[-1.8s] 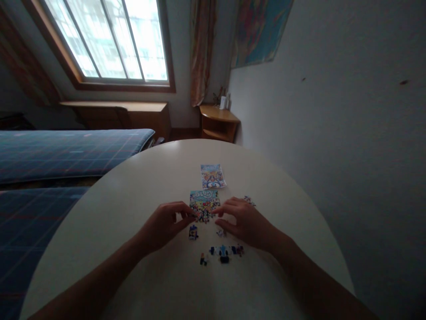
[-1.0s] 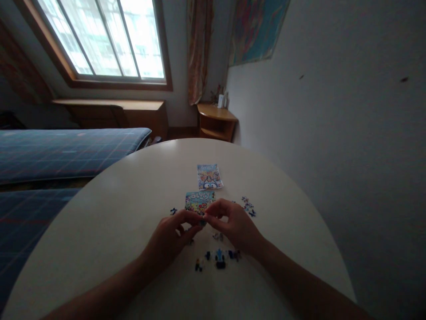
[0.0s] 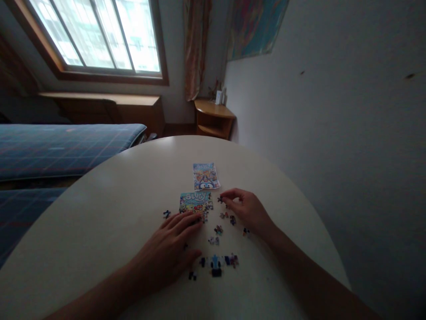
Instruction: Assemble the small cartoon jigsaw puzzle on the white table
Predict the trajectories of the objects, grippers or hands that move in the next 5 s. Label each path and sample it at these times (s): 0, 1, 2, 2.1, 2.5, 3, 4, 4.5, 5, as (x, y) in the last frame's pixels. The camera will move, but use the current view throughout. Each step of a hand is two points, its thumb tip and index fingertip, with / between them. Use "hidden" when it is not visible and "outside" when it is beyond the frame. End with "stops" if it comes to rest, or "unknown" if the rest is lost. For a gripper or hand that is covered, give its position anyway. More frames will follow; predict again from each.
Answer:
small dark multicolored jigsaw piece: (220, 199) (210, 206) (210, 211) (213, 208) (214, 207) (215, 207) (222, 198) stops
left hand: (196, 249)/(205, 224) (196, 248)/(205, 224) (196, 247)/(205, 225) (195, 247)/(205, 225) (195, 246)/(205, 225) (195, 247)/(205, 224) (166, 214)/(168, 214) (168, 213)/(168, 214) (171, 213)/(172, 212)
right hand: (223, 198)/(220, 197) (213, 208)/(209, 205) (213, 214)/(212, 210) (219, 212)/(217, 210) (216, 211)/(214, 206) (217, 211)/(217, 208) (224, 202)/(219, 196) (244, 200)/(240, 198) (253, 201)/(249, 202)

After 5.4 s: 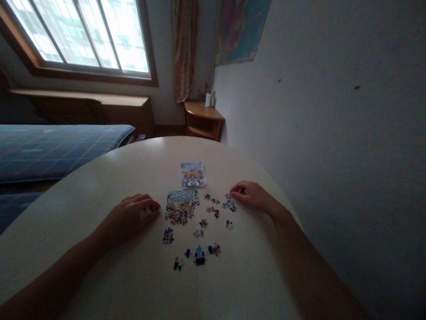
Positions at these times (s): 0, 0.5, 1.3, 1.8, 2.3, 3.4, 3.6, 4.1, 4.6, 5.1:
left hand: (158, 210)/(158, 211) (168, 220)/(175, 211) (167, 225)/(176, 221) (167, 224)/(176, 222) (168, 224)/(177, 221) stops
right hand: (232, 194)/(231, 195) (228, 197)/(229, 195) (232, 198)/(232, 198) (233, 205)/(232, 205) (229, 207)/(221, 206) (212, 198)/(207, 197) (212, 198)/(206, 197) (210, 203)/(199, 195) (208, 199)/(204, 197) (207, 201)/(203, 198)

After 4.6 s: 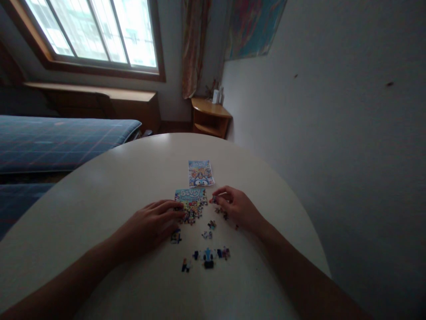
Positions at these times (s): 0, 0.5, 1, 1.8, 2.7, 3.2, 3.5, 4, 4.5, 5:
small dark multicolored jigsaw piece: (213, 200) (214, 202) (216, 197) (216, 197) (216, 197) (216, 197) (216, 197) (217, 201) (209, 202) (202, 210)
right hand: (217, 199)/(212, 197) (215, 201)/(211, 198) (224, 196)/(219, 195) (229, 217)/(228, 213) (244, 217)/(240, 211) (243, 216)/(240, 211) (222, 198)/(221, 196) (217, 202)/(217, 199) (211, 205)/(208, 202) (205, 210)/(202, 208)

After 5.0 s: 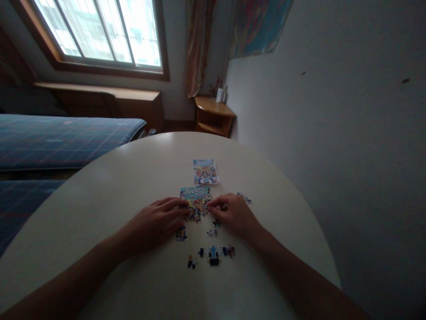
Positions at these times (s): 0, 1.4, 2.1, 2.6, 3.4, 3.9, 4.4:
small dark multicolored jigsaw piece: (207, 208) (208, 209) (208, 208) (213, 201) (213, 205) (208, 206) (210, 206)

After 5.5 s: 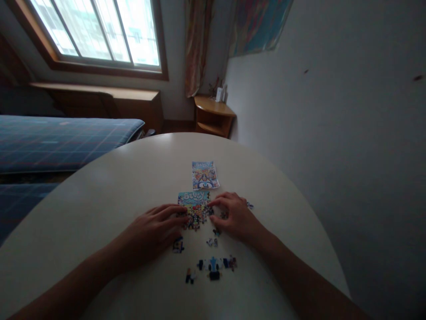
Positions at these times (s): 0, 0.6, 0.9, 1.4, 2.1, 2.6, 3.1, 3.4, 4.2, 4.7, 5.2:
small orange and blue jigsaw piece: hidden hidden hidden hidden (223, 215) (221, 210) (218, 212) (216, 212) (212, 212) stops
right hand: (212, 217)/(208, 206) (213, 219)/(208, 209) (213, 224)/(207, 212) (215, 218)/(207, 212) (227, 216)/(224, 213) (221, 214)/(217, 210) (217, 217)/(213, 212) (217, 217)/(213, 211) (212, 217)/(210, 208) (211, 216)/(208, 211) (210, 216)/(208, 213)

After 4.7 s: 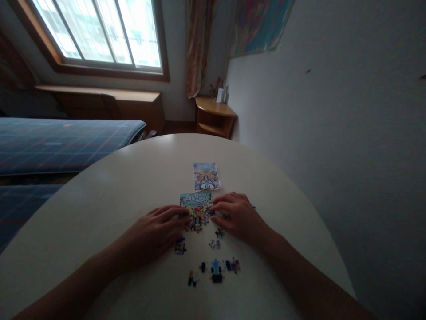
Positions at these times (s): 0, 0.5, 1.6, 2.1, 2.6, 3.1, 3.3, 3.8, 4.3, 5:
left hand: (178, 231)/(191, 223) (178, 231)/(191, 223) (179, 231)/(190, 224) (180, 232)/(189, 220) (173, 227)/(186, 223) (171, 227)/(187, 224) (169, 226)/(187, 223) (171, 227)/(187, 223) (173, 225)/(186, 222) (178, 222)/(183, 221)

